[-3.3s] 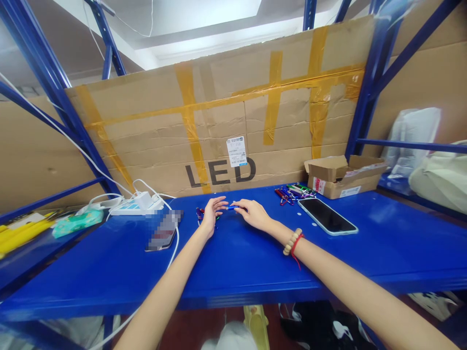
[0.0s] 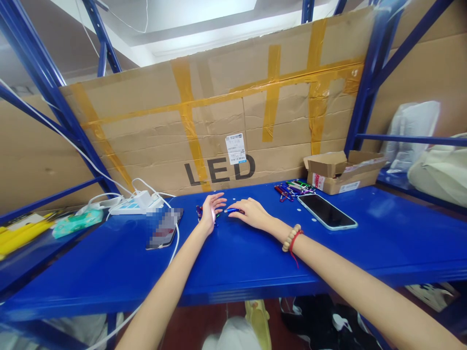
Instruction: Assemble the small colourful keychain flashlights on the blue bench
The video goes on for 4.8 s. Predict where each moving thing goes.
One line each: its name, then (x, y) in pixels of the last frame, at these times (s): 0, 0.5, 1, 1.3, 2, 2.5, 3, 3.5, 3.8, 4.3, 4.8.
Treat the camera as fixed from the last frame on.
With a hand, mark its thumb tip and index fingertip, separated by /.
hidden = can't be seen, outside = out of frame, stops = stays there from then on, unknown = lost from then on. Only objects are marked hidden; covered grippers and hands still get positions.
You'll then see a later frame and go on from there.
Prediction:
green keychain flashlight: hidden hidden hidden hidden (211, 210) (223, 210) (238, 212) (237, 201) (239, 208) stops
left hand: (215, 194)/(225, 193) (216, 195)/(225, 194) (216, 195)/(225, 194) (215, 195)/(225, 194) (201, 208)/(203, 204) (227, 210)/(231, 213) (223, 203)/(228, 200) (233, 201)/(234, 204) (238, 206)/(237, 202) (236, 206)/(234, 202) (221, 195)/(225, 197)
right hand: (229, 215)/(228, 212) (228, 218)/(230, 215) (229, 216)/(229, 214) (229, 215)/(231, 212) (265, 194)/(267, 197) (247, 198)/(246, 200) (238, 215)/(239, 213) (234, 205)/(233, 201) (237, 209)/(231, 208) (234, 209)/(229, 206) (233, 208)/(228, 203)

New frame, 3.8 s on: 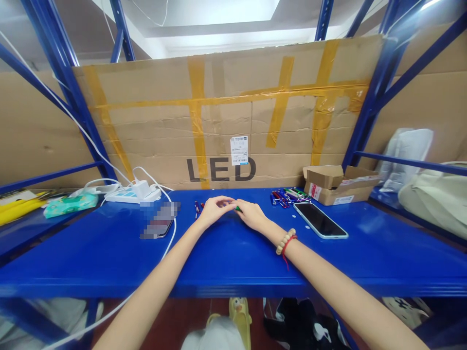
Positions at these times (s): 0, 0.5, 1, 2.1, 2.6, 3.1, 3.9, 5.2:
green keychain flashlight: (237, 207) (238, 205) (236, 204) (234, 211) (234, 211) (234, 213) (236, 212) (253, 201)
left hand: (236, 205)/(236, 201) (234, 204)/(233, 201) (221, 193)/(224, 195) (219, 193)/(226, 196) (220, 193)/(227, 197) (220, 194)/(227, 197) (220, 194)/(227, 197) (198, 204)/(202, 200)
right hand: (235, 208)/(229, 206) (232, 207)/(227, 205) (231, 207)/(226, 201) (229, 214)/(226, 212) (229, 214)/(225, 211) (229, 217)/(226, 215) (230, 217)/(227, 214) (255, 204)/(250, 206)

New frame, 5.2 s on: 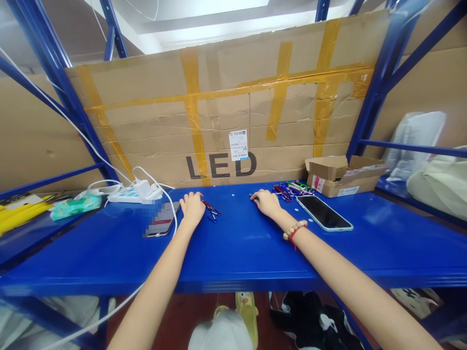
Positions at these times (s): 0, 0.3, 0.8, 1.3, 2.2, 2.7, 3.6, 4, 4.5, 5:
green keychain flashlight: (254, 196) (261, 196) (274, 194) stops
red keychain flashlight: (207, 205) (209, 204) (227, 207) (231, 206) (235, 204) (235, 204) (231, 202) stops
small purple flashlight part: hidden hidden hidden (214, 217) (289, 159) (335, 164) hidden hidden hidden hidden
left hand: (198, 201)/(203, 197) (207, 205)/(212, 202) (228, 206)/(229, 206) (202, 196)/(202, 196) (205, 195)/(206, 197) (209, 196)/(210, 197) (232, 204)/(236, 204) (225, 189)/(226, 187) (216, 188)/(227, 190) (212, 186)/(224, 187)
right hand: (257, 199)/(252, 201) (267, 191)/(265, 188) (233, 207)/(231, 205) (216, 221)/(213, 214) (288, 160)/(289, 163) (322, 160)/(337, 150) (232, 203)/(230, 201) (235, 197)/(229, 199) (230, 202)/(226, 202) (232, 200)/(226, 201)

